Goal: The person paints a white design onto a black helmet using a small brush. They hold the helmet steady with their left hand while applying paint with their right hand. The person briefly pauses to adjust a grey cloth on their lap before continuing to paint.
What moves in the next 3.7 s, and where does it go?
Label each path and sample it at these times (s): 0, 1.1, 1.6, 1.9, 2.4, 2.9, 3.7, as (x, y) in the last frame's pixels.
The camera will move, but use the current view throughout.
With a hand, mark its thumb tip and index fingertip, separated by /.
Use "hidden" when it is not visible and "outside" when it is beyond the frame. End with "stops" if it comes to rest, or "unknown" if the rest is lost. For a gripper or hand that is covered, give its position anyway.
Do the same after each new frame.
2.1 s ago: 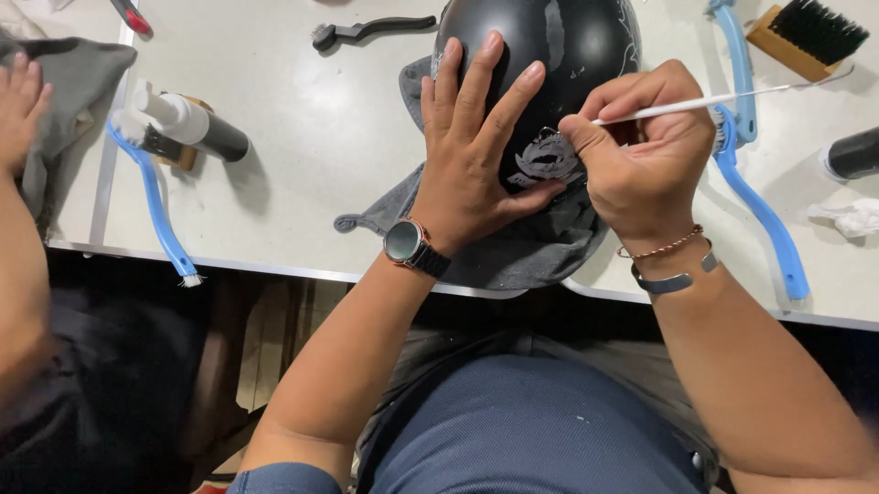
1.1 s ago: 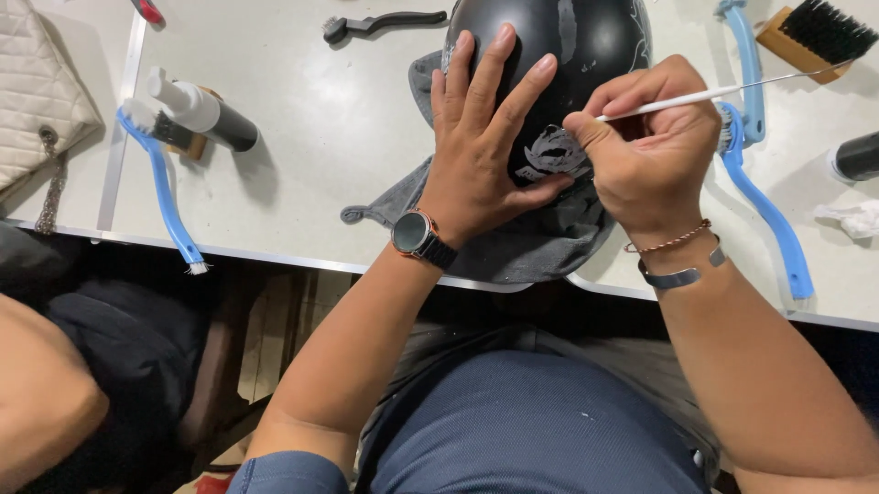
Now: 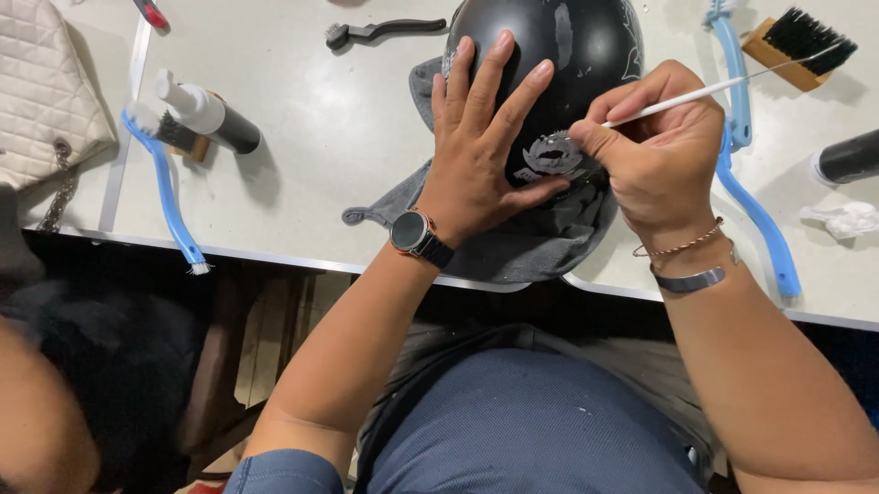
thin white-handled hooked pick tool: (689, 96) (692, 214) (687, 224) (682, 224) (678, 226) (667, 228) (674, 230)
left hand: (573, 185)/(545, 74) (553, 123)/(547, 137) (454, 141)/(461, 145) (420, 89)/(418, 90) (390, 29)/(394, 12) outside unknown
right hand: (569, 126)/(619, 120) (610, 211)/(645, 214) (605, 220)/(641, 226) stops

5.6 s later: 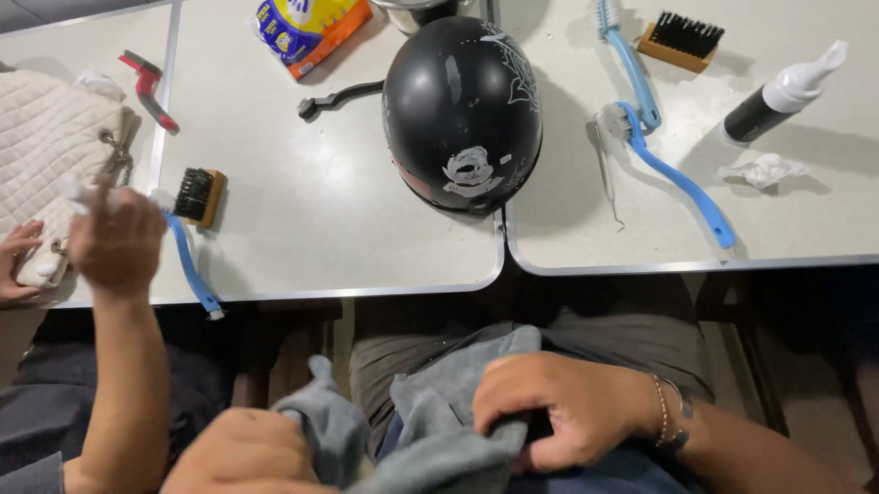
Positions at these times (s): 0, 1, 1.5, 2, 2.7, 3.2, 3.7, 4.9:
grey cloth: (433, 425) (518, 326) (528, 395) (498, 343) (513, 331) (507, 315) (516, 350) (503, 329)
left hand: (127, 200)/(130, 211) (296, 348)/(329, 328) (304, 450)/(337, 456) outside (474, 335)/(489, 321) (398, 358)/(433, 348) (258, 426)/(311, 426) (325, 333)/(344, 337)
right hand: (512, 456)/(483, 436) (763, 348)/(725, 317) (767, 428)/(729, 437) outside (577, 329)/(545, 328) (644, 339)/(602, 336) (846, 387)/(808, 370) (667, 306)/(666, 306)

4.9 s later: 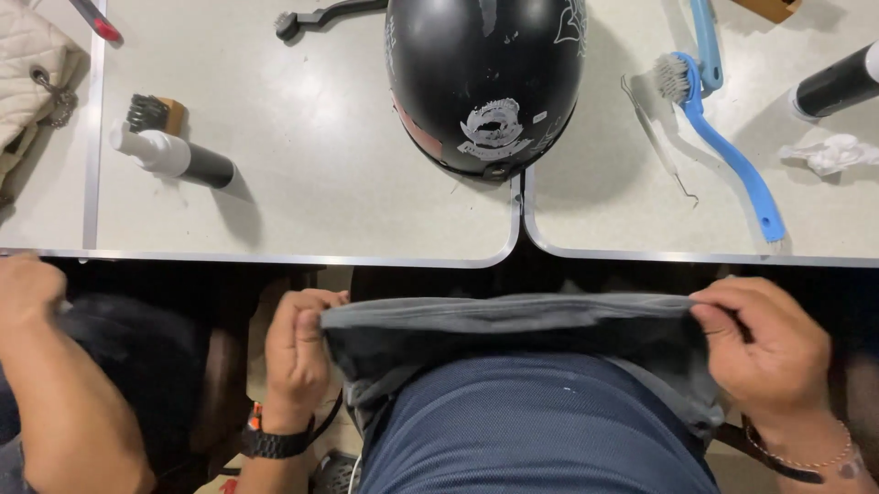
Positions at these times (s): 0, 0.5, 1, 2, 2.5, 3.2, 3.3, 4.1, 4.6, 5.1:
thin white-handled hooked pick tool: (659, 140) (659, 140) (659, 140) (659, 140) (642, 131) (704, 60) (670, 108) (645, 128) (604, 94) (611, 83)
grey cloth: (519, 322) (508, 227) (495, 207) (495, 207) (495, 207) (453, 222) (465, 220) (488, 219) (500, 209) (508, 206)
black helmet with white designs: (485, 69) (485, 69) (485, 69) (467, 62) (473, 56) (473, 56) (473, 56) (468, 54) (490, 34) (496, 28)
left hand: (309, 311)/(331, 314) (443, 213)/(445, 200) (443, 184)/(391, 134) (442, 200)/(443, 167) (519, 273)/(543, 261) (610, 279)/(638, 244) (579, 290)/(605, 274) (449, 195)/(367, 91) (464, 171)/(379, 45) (452, 176)/(386, 60)
right hand: (698, 301)/(697, 301) (591, 190)/(601, 145) (572, 145)/(585, 106) (553, 129)/(532, 135) (655, 138)/(661, 138) (702, 40)/(704, 49) (662, 100)/(668, 97) (610, 130)/(616, 102) (587, 121)/(602, 76) (630, 86)/(623, 58)

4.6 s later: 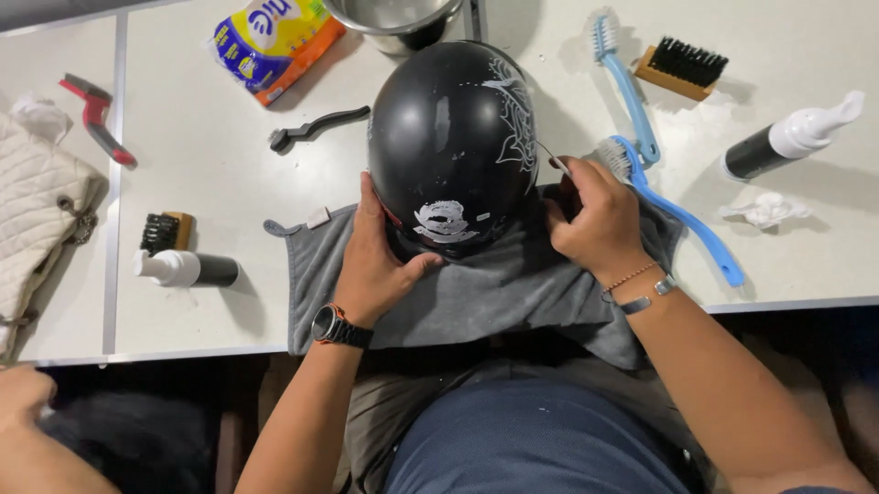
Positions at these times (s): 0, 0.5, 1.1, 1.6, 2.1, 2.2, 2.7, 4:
thin white-handled hooked pick tool: (564, 169) (572, 162) (575, 157) (573, 133) (604, 140) (608, 138) (624, 160) (566, 136)
left hand: (446, 259)/(361, 166) (435, 263)/(368, 178) (413, 275)/(383, 209) (413, 271)/(380, 205) (405, 263)/(380, 207) (404, 262)/(380, 210) (438, 258)/(366, 177) (467, 240)/(373, 169)
right hand: (549, 202)/(555, 168) (579, 175)/(569, 155) (573, 190)/(564, 159) (571, 184)/(563, 137) (604, 161)/(606, 128) (600, 160)/(602, 134) (563, 179)/(578, 173) (489, 152)/(524, 153)

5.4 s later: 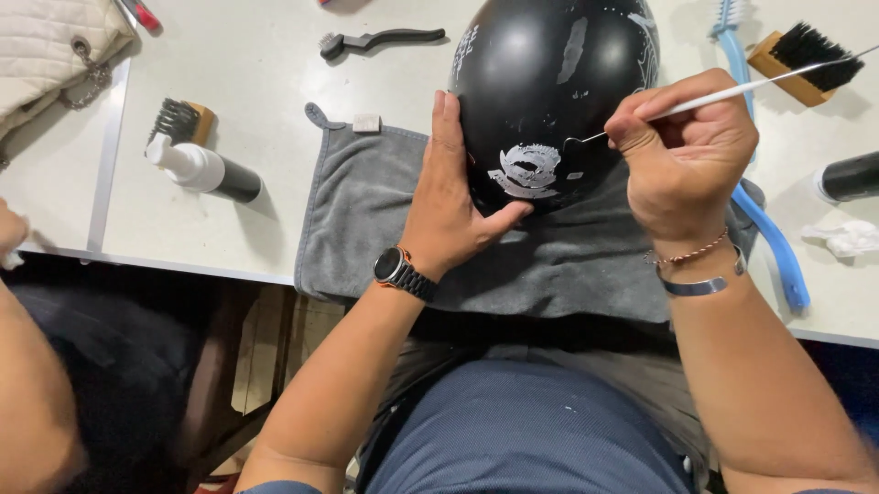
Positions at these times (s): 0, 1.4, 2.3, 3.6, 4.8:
thin white-handled hooked pick tool: (714, 97) (698, 94) (658, 89) (651, 90) (636, 98)
right hand: (605, 107)/(647, 116) (592, 99)/(630, 111) (562, 95)/(595, 109) (554, 100)/(583, 113) (546, 103)/(574, 118)

